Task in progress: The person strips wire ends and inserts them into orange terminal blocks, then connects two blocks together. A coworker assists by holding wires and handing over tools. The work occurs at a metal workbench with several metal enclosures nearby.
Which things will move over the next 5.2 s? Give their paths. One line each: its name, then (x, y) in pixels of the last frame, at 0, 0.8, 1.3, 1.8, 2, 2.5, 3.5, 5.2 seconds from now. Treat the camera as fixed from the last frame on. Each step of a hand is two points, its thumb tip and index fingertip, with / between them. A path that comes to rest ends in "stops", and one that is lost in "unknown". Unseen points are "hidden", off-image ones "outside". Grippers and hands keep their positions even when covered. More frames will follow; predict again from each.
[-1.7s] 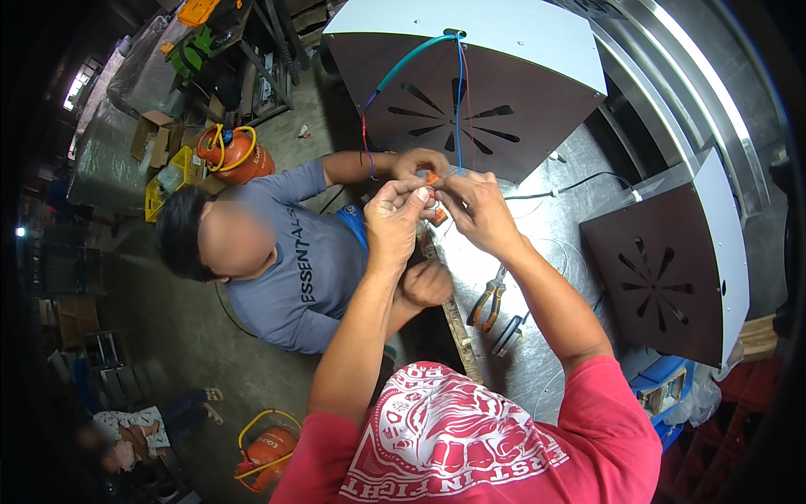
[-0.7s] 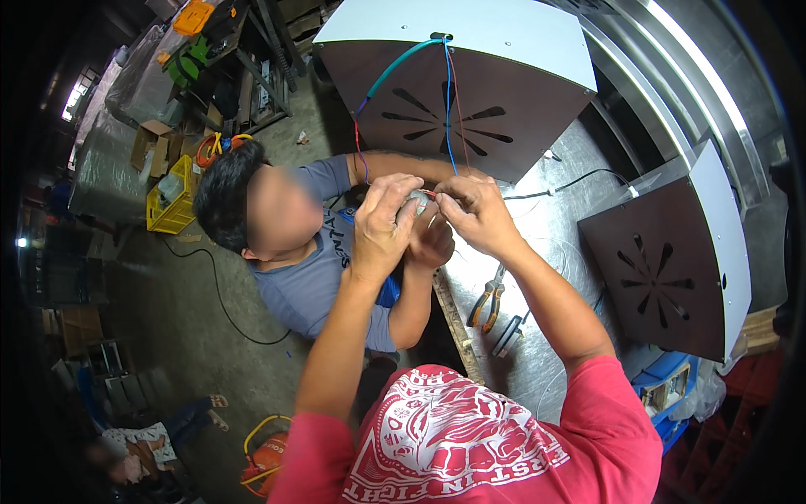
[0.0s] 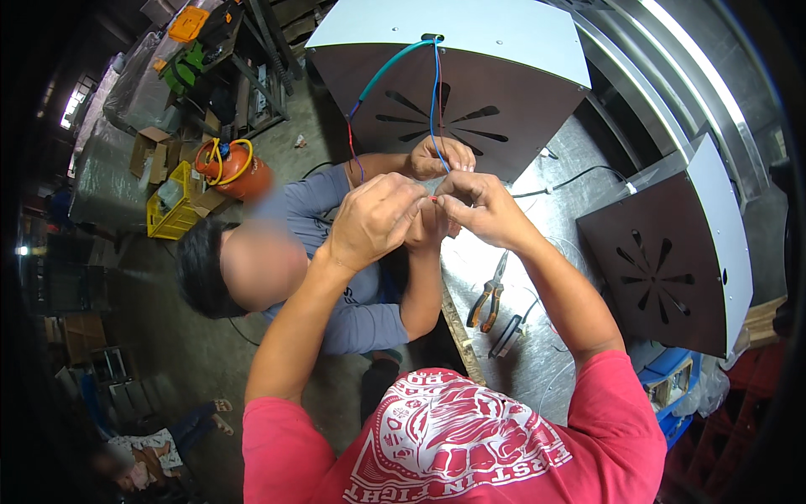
orange terminal block with short red leads: hidden hidden hidden hidden hidden (431, 218) (428, 232) (451, 232)
left hand: (418, 201)/(419, 191) (397, 193)/(397, 179) (394, 192)/(402, 201) (413, 202)/(409, 195) (407, 195)/(413, 209) (404, 208)/(404, 195) (406, 213)/(406, 205) (418, 203)/(413, 207)
right hand: (444, 204)/(442, 207) (419, 190)/(416, 184) (422, 196)/(417, 188) (428, 200)/(423, 193) (427, 203)/(424, 197) (427, 204)/(424, 199) (426, 213)/(423, 209) (436, 198)/(431, 198)

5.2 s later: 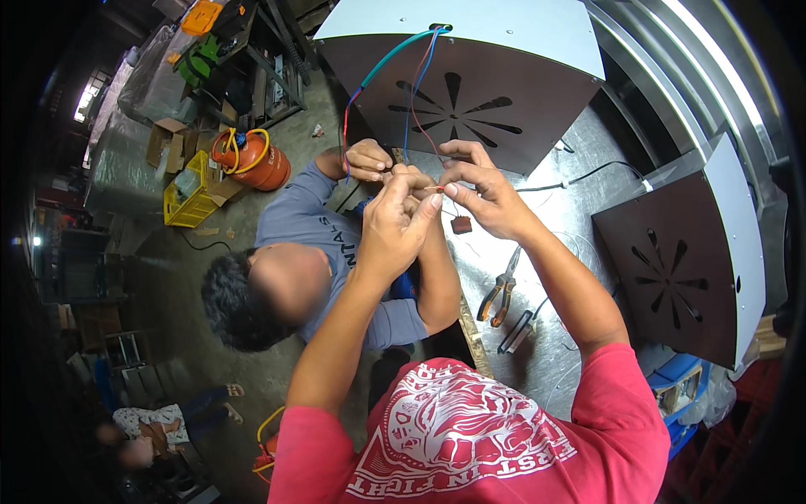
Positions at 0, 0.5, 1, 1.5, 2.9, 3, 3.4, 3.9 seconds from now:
orange terminal block: hidden hidden hidden (472, 196) (488, 163) (485, 159) (482, 155) (492, 156)
left hand: (427, 194)/(423, 198) (439, 191)/(431, 196) (444, 191)/(432, 209) (434, 194)/(429, 212) (455, 174)/(451, 164) (455, 175)/(454, 167) (454, 174)/(452, 165) (451, 172)/(447, 164)
right hand: (446, 190)/(441, 189) (450, 189)/(446, 188) (453, 191)/(445, 191) (490, 160)/(481, 156) (484, 177)/(490, 155) (480, 174)/(488, 152) (492, 162)/(481, 152) (512, 153)/(487, 158)

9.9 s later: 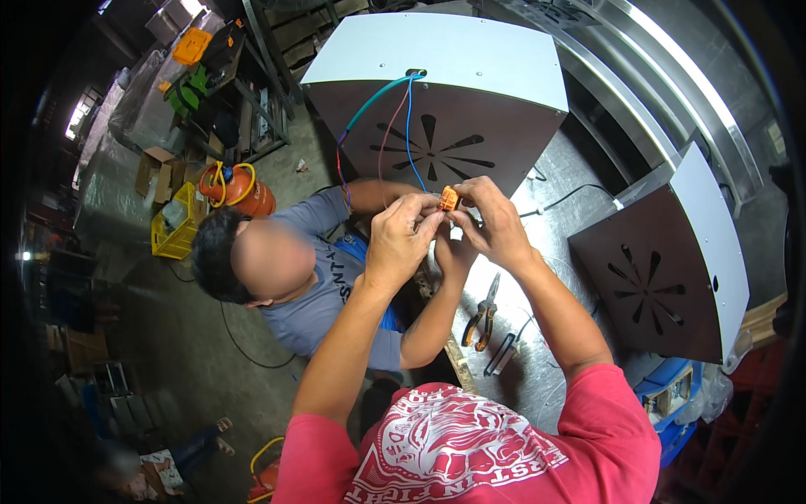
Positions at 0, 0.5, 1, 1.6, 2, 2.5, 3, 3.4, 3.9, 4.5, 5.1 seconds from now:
orange terminal block: (448, 199) (451, 199) (449, 200) (451, 198) (455, 196) (454, 191) (455, 186) (457, 186) (459, 183) (459, 179) (451, 179)
thin red wire: (383, 144) (383, 144) (383, 144) (383, 144) (383, 144) (383, 144) (383, 144) (383, 144) (376, 138) (381, 130) (367, 132)
thin blue wire: (408, 139) (408, 139) (408, 139) (408, 139) (408, 139) (408, 139) (408, 139) (408, 139) (385, 138) (381, 135) (382, 131)
left hand: (440, 217)/(435, 199) (440, 212)/(438, 199) (437, 214)/(437, 202) (441, 210)/(437, 203) (445, 209)/(440, 204) (443, 199)/(439, 196) (439, 193)/(435, 185) (429, 204)/(431, 189) (445, 216)/(451, 201) (455, 208)/(454, 198) (444, 199)/(441, 190)
right hand: (453, 215)/(459, 191) (454, 215)/(461, 192) (452, 215)/(460, 194) (455, 214)/(461, 194) (460, 212)/(464, 190) (456, 211)/(459, 180) (459, 206)/(461, 177) (459, 206)/(464, 176) (462, 201)/(466, 172) (459, 200)/(465, 171) (452, 201)/(457, 183)

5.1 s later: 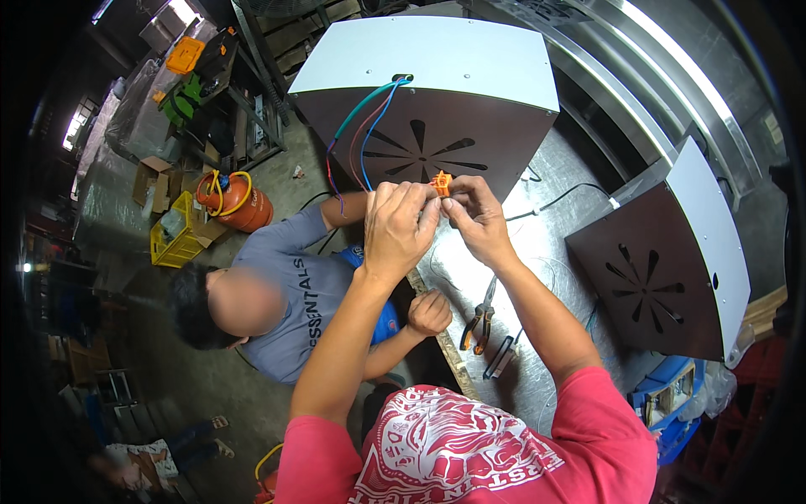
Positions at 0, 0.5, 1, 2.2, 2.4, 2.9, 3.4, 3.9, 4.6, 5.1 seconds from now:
orange terminal block: (442, 184) (435, 194) hidden hidden hidden (425, 216) (406, 220) (404, 224) (409, 223) (411, 232)
thin red wire: (351, 141) (349, 143) (347, 144) (347, 144) (348, 145) (342, 147) stops
left hand: (435, 205)/(431, 196) (439, 210)/(435, 201) (440, 212)/(437, 203) (435, 219)/(434, 210) (436, 221)/(435, 213) (421, 215)/(423, 207) (398, 209)/(402, 198) (398, 209)/(398, 201) (405, 209)/(406, 202) (409, 217)/(410, 210)
right hand: (444, 205)/(449, 187) (448, 212)/(448, 205) (466, 193)/(459, 205) (446, 215)/(450, 222) (449, 221)/(454, 216) (445, 225)/(454, 190) (410, 228)/(413, 206) (419, 205)/(419, 194) (422, 195)/(427, 204) (421, 218)/(430, 218)

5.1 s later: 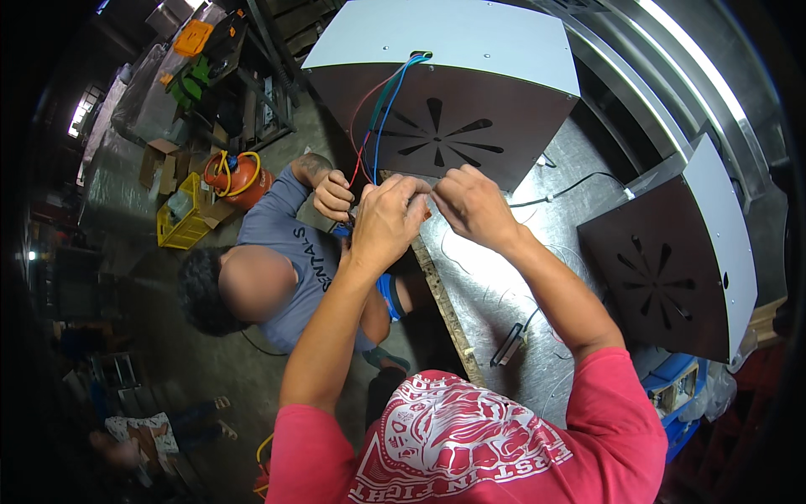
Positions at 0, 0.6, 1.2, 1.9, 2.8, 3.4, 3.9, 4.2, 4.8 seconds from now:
orange terminal block: (426, 212) (429, 213) (429, 212) (429, 207) (433, 180) (435, 176) (434, 175) (431, 178) (430, 182)
right hand: (436, 198)/(445, 199) (444, 185)/(444, 207) (445, 196)/(450, 196) (436, 212)/(452, 177) (423, 192)/(438, 176) (426, 189)/(447, 169) (426, 189)/(445, 170) (422, 192)/(439, 173) (425, 197)/(438, 179)

